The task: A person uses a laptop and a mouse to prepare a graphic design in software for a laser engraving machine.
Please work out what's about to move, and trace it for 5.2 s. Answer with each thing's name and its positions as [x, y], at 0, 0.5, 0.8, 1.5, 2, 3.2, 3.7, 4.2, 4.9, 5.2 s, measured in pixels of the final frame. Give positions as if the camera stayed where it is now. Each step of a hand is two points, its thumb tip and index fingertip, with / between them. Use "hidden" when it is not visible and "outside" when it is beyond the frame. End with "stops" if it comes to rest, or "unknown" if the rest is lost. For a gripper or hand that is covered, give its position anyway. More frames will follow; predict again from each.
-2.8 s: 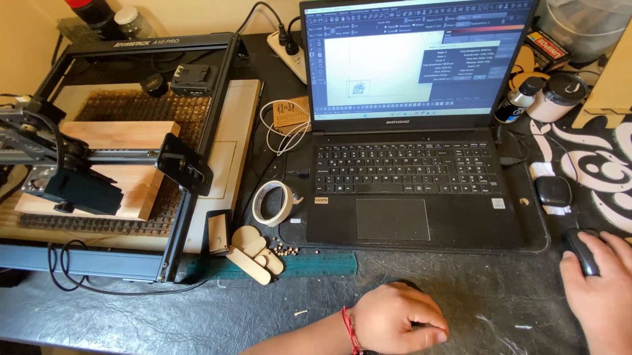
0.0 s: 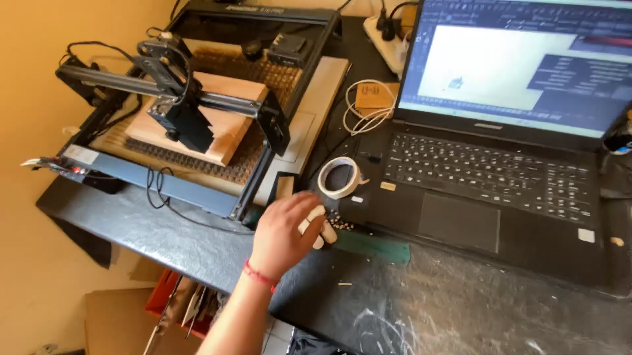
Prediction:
left hand: [324, 217]/[322, 200] [231, 221]/[232, 218] [164, 220]/[168, 217] [423, 184]/[398, 150] [428, 164]/[399, 134] [424, 169]/[399, 137] [419, 169]/[399, 139] [385, 174]/[386, 165] [386, 177]/[387, 148] [384, 176]/[388, 142]

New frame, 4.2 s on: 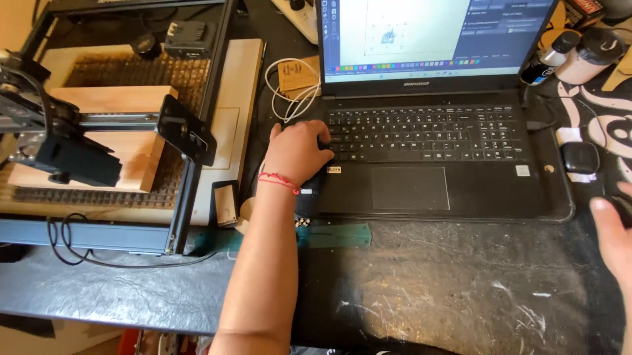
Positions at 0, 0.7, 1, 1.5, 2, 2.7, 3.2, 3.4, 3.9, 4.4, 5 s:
black computer mouse: [620, 210] [620, 210] [620, 210] [620, 210] [612, 221] [611, 215] [610, 216] [609, 218] [609, 214] [608, 221] [607, 215]
left hand: [326, 154]/[325, 145] [328, 157]/[322, 126] [326, 157]/[322, 119] [326, 158]/[323, 119] [331, 150]/[328, 116] [337, 146]/[328, 117] [337, 145]/[328, 118] [337, 145]/[328, 118] [337, 145]/[328, 117] [337, 146]/[328, 118] [329, 155]/[329, 120]

